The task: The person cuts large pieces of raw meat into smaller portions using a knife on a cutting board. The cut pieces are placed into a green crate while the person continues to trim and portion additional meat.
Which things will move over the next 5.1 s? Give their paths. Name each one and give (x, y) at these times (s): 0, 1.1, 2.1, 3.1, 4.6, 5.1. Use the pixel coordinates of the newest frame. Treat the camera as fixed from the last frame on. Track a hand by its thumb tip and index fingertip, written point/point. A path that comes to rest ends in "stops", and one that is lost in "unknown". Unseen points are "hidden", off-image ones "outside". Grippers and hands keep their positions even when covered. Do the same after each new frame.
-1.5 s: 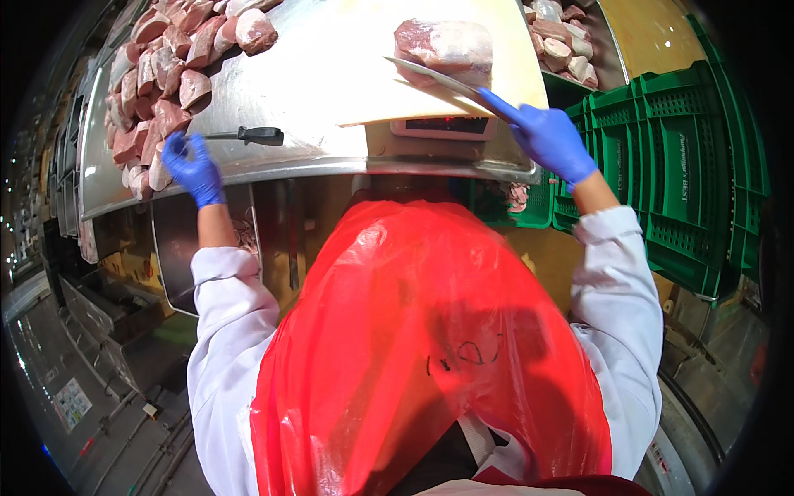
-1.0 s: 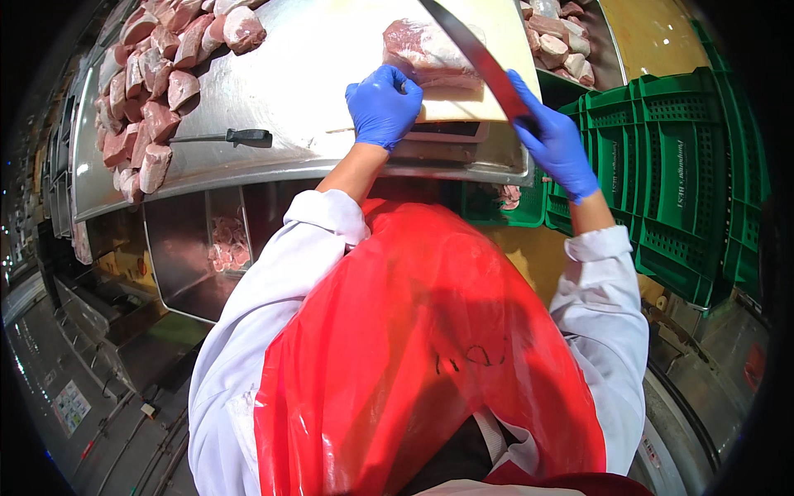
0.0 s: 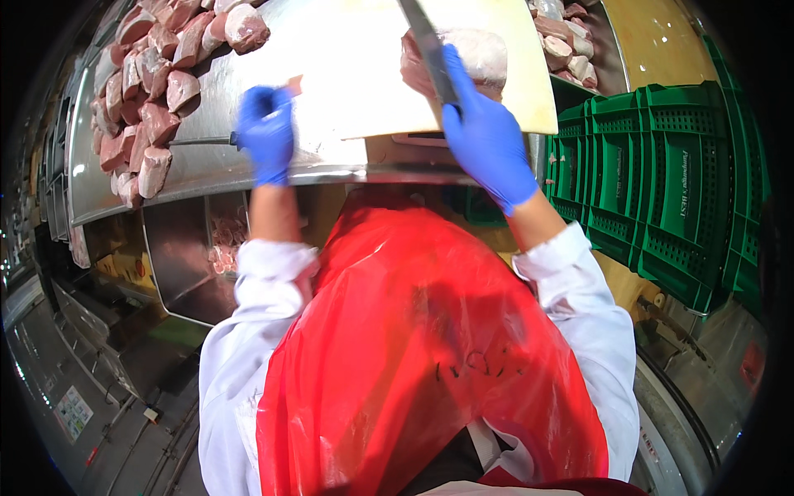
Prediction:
large black-handled knife: (433, 58) (524, 55) (512, 110) (474, 73) (473, 26) (451, 30)
long thin meat trimming: hidden hidden hidden (408, 77) (426, 67) (423, 55)
left hand: (281, 92)/(277, 96) (403, 25)/(407, 18) (414, 59)/(404, 61) (364, 58)/(354, 49) (431, 40)/(433, 35) (426, 39)/(424, 38)
right hand: (457, 108)/(459, 53) (513, 59)/(517, 49) (528, 186)/(535, 130) (479, 138)/(497, 80) (462, 29)/(494, 21) (433, 56)/(469, 33)

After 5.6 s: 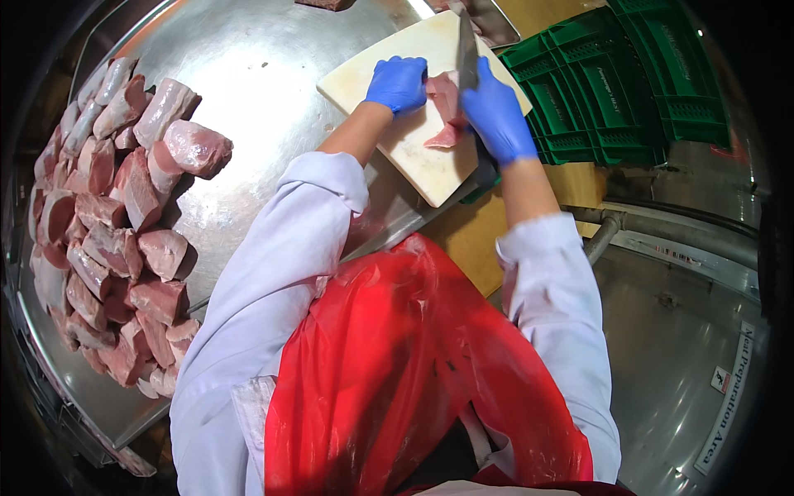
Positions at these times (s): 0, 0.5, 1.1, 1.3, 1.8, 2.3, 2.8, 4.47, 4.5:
large black-handled knife: (468, 68) (462, 149) (446, 108) (468, 149) (443, 71) (482, 192) (435, 76) (504, 81) (508, 83)
long thin meat trimming: (443, 109) (435, 112) (413, 95) (412, 101) (418, 98) (407, 89) (421, 106) hidden hidden
left hand: (421, 84)/(418, 80) (404, 82)/(402, 77) (433, 142)/(428, 142) (418, 133)/(412, 131) (404, 105)/(402, 98) (391, 86)/(375, 81) (415, 104)/(401, 107) (457, 97)/(417, 81) (457, 101)/(418, 87)
right hand: (471, 93)/(483, 63) (472, 199)/(472, 148) (476, 156)/(466, 116) (497, 199)/(484, 158) (448, 115)/(456, 74) (506, 254)/(499, 212) (439, 131)/(443, 90) (500, 85)/(497, 79) (504, 89)/(499, 81)

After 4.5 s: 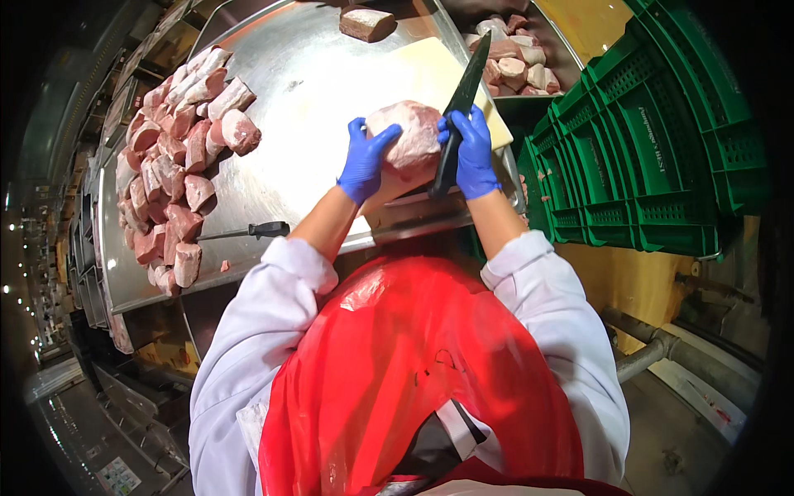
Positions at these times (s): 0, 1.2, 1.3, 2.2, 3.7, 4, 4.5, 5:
large black-handled knife: (462, 105) (416, 192) (435, 170) (481, 201) (450, 114) (553, 76) (502, 93) (540, 142)
short pork loin chunk: (407, 134) (393, 119) (393, 119) (393, 119) (417, 122) (483, 55) (483, 55) hidden
small meat sliver: hidden (369, 147) (369, 147) (320, 146) hidden hidden hidden hidden
left hand: (392, 124)/(373, 111) (323, 133)/(312, 127) (369, 141)/(358, 136) (307, 134)/(308, 133) (400, 100)/(396, 100) (341, 27)/(331, 24) (340, 147)/(333, 144) (271, 127)/(254, 133)
right hand: (451, 112)/(452, 103) (451, 249)/(440, 204) (454, 231)/(452, 182) (541, 247)/(506, 208) (441, 127)/(441, 111) (536, 91)/(543, 81) (496, 116)/(503, 101) (525, 154)/(539, 139)

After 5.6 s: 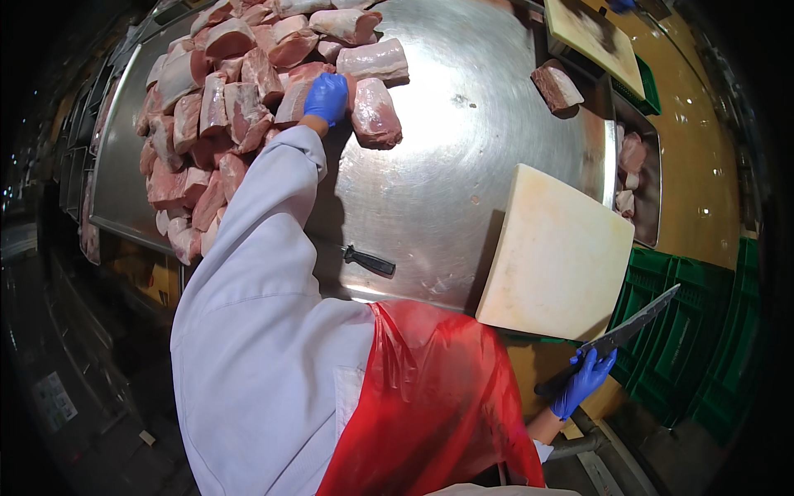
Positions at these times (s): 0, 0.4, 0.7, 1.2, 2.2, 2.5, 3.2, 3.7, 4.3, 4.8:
large black-handled knife: (614, 337) (608, 342) (619, 340) (619, 369) (622, 284) (621, 269) (618, 283) (634, 307) (620, 341) (614, 340)
cream cutting board: (556, 257) (556, 257) (556, 257) (556, 257) (546, 239) (543, 222) (554, 233) (564, 247) stops
flat pork loin piece: (340, 91) (341, 84) (531, 199) (586, 311) (603, 311) (603, 311) (603, 311) (594, 252) (405, 173) (369, 135)
left hand: (340, 99)/(336, 85) (328, 87)/(324, 70) (506, 169)/(509, 133) (581, 263)/(592, 210) (485, 209)/(468, 201) (488, 207)/(482, 213) (557, 180)/(517, 110) (558, 246)/(582, 197) (422, 194)/(420, 167) (399, 58)/(384, 33)
right hand: (594, 349)/(610, 339) (581, 359)/(601, 345) (595, 358)/(612, 344) (603, 380)/(618, 367) (613, 283)/(618, 272) (614, 266)/(618, 260) (634, 266)/(639, 254) (621, 317)/(630, 300) (608, 353)/(620, 335) (590, 356)/(606, 341)

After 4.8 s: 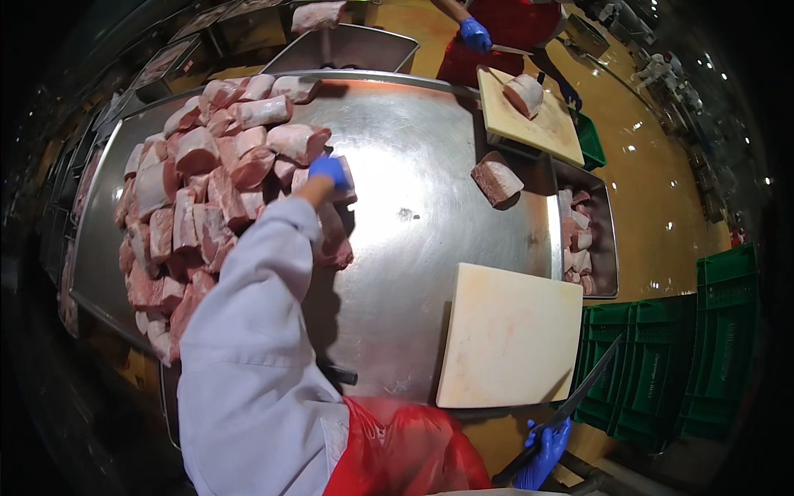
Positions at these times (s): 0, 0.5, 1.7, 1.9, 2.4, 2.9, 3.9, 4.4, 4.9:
large black-handled knife: (571, 407) (556, 405) (576, 392) (563, 361) (537, 348) (528, 403) (539, 407) (540, 332) (487, 419)
cream cutting board: (512, 337) (512, 337) (519, 347) (521, 360) (513, 344) (505, 338) stops
long fat-covered pork loin piece: (330, 180) (332, 177) (531, 353) (527, 350) (535, 349) stops
left hand: (347, 174)/(333, 148) (343, 184)/(322, 159) (469, 288)/(460, 258) (493, 315)/(490, 290) (447, 333)/(445, 302) (467, 343)/(455, 332) (460, 347)/(453, 345) (458, 340)/(453, 331) (512, 325)/(503, 313)
right hand: (548, 426)/(564, 408) (533, 428)/(551, 409) (561, 411)/(574, 390) (551, 379)/(563, 354) (534, 369)/(553, 341) (543, 430)/(543, 409) (558, 436)/(554, 415) (517, 365)/(550, 336) (476, 460)/(502, 434)

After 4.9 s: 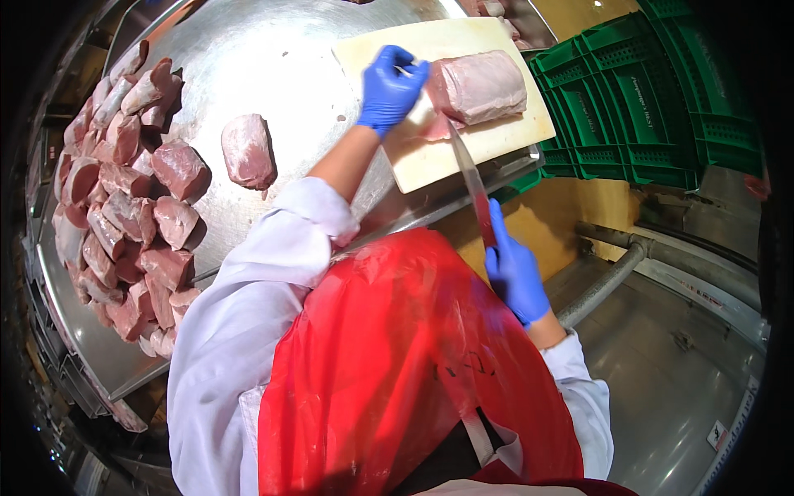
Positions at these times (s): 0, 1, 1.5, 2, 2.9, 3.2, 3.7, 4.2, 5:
large black-handled knife: (475, 188) (462, 159) (450, 58) (488, 167) (439, 94) (466, 161) (465, 92) (489, 166) (499, 184)
broad thin meat slice: (434, 109) (433, 109) (440, 106) (430, 104) (430, 101) (433, 107) (413, 98) (428, 107) (380, 62)
left hand: (429, 69)/(414, 66) (420, 92)/(407, 88) (426, 75)/(423, 72) (401, 79)/(396, 78) (419, 81)/(416, 76) (412, 88)/(409, 84) (447, 137)/(441, 130) (409, 104)/(405, 101) (361, 71)/(367, 66)
right hand: (495, 246)/(503, 197) (476, 199)/(484, 140) (448, 68)/(460, 53) (526, 226)/(507, 169) (437, 131)/(454, 100) (488, 232)/(486, 173) (488, 144)/(480, 96) (518, 218)/(505, 170) (528, 234)/(525, 190)

